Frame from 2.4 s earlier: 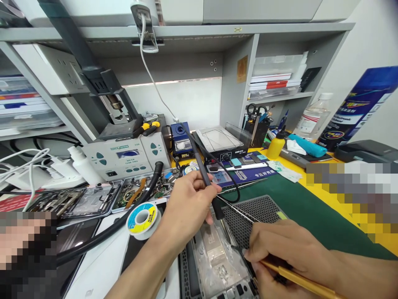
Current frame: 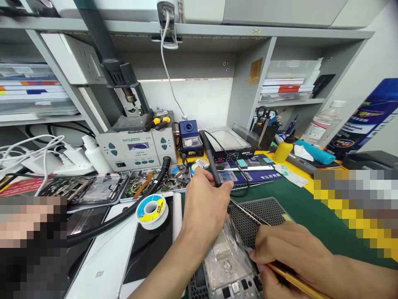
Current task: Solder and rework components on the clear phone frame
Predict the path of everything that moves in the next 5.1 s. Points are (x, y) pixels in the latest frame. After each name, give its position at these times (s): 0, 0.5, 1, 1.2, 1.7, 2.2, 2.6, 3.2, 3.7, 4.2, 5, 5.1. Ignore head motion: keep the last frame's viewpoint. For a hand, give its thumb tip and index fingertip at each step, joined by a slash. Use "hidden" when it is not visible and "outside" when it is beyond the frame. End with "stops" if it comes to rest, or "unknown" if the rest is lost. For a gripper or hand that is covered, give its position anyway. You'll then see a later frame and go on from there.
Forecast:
black soldering iron: (216, 179) (216, 178) (215, 177) (216, 177) (216, 178) (216, 179) (217, 178) (214, 172) (210, 173) stops
gold-handled precision knife: (289, 277) (290, 276) (290, 276) (290, 275) (291, 275) (292, 275) (311, 258) (293, 244) (270, 252) (271, 260) stops
left hand: (231, 180)/(217, 178) (227, 181)/(215, 178) (228, 181)/(216, 178) (228, 181)/(216, 179) (227, 181)/(215, 179) (227, 181)/(215, 179) (228, 178)/(219, 181) (222, 173)/(218, 177) (217, 176)/(216, 179) stops
right hand: (271, 254)/(261, 273) (273, 254)/(264, 274) (270, 250)/(263, 269) (271, 253)/(264, 272) (272, 253)/(265, 272) (269, 252)/(266, 270) (267, 239)/(270, 254) (260, 229)/(260, 240) (258, 235)/(246, 247) (256, 247)/(248, 255) (259, 245)/(248, 257) (260, 246)/(249, 259)

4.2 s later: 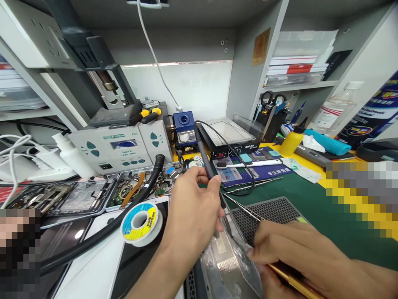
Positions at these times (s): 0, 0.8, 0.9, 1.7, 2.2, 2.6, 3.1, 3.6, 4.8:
gold-handled precision knife: (291, 282) (288, 282) (288, 284) (289, 285) (290, 282) (309, 263) (302, 240) (298, 240) (304, 244)
right hand: (270, 261)/(262, 276) (273, 260)/(262, 278) (275, 262)/(263, 281) (273, 259)/(261, 278) (274, 258)/(260, 273) (261, 255)/(259, 264) (252, 242)/(253, 250) (254, 238)/(252, 251) (254, 241)/(256, 254)

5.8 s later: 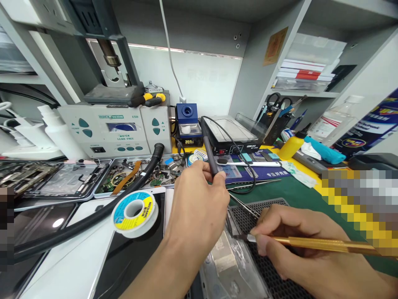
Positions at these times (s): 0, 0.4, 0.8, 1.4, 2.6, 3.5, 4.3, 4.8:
gold-handled precision knife: (308, 243) (309, 244) (310, 249) (312, 261) (303, 271) (295, 272) (311, 268) (322, 266)
right hand: (252, 239)/(258, 252) (251, 237)/(254, 247) (254, 239)/(255, 247) (258, 238)/(255, 253) (265, 244)/(255, 257) (263, 245)/(254, 258) unknown

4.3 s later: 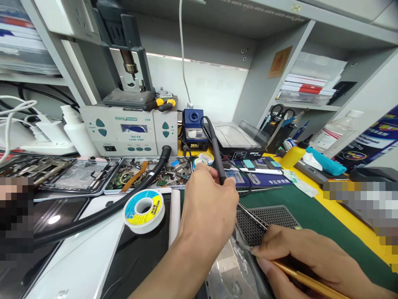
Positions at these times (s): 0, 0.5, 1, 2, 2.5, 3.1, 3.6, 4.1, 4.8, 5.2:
gold-handled precision knife: (310, 271) (321, 269) (317, 244) (304, 246) (305, 246) (304, 246) (301, 243) (300, 246) (302, 248) (295, 239)
left hand: (232, 179)/(224, 179) (231, 178)/(224, 177) (226, 176)/(234, 183) (222, 178)/(229, 186) stops

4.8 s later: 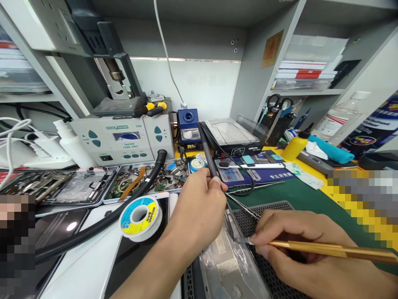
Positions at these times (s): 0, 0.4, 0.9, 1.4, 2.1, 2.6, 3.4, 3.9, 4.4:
gold-handled precision knife: (306, 248) (298, 238) (288, 234) (289, 232) (288, 232) (290, 233) (291, 235) stops
right hand: (260, 244)/(261, 257) (250, 244)/(254, 246) (248, 236)/(259, 249) (245, 239)/(254, 249) (242, 242)/(253, 248) (248, 241)/(256, 249) stops

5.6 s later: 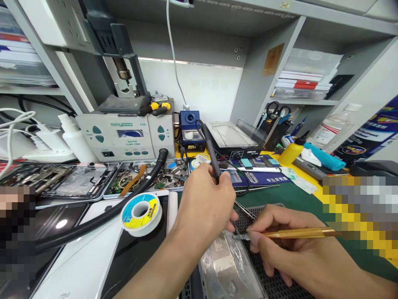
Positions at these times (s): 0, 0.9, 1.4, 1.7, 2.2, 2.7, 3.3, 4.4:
gold-handled precision knife: (286, 234) (285, 236) (285, 238) (286, 236) (283, 233) (283, 234) (298, 254) (299, 247)
left hand: (227, 175)/(228, 181) (221, 179)/(226, 186) (218, 180)/(224, 187) (221, 179)/(226, 185) stops
right hand: (246, 243)/(252, 246) (245, 241)/(252, 251) (247, 243)/(253, 251) (246, 241)/(253, 249) (244, 241)/(255, 246) (242, 241)/(254, 246) (249, 248)/(255, 257) (248, 243)/(253, 252)

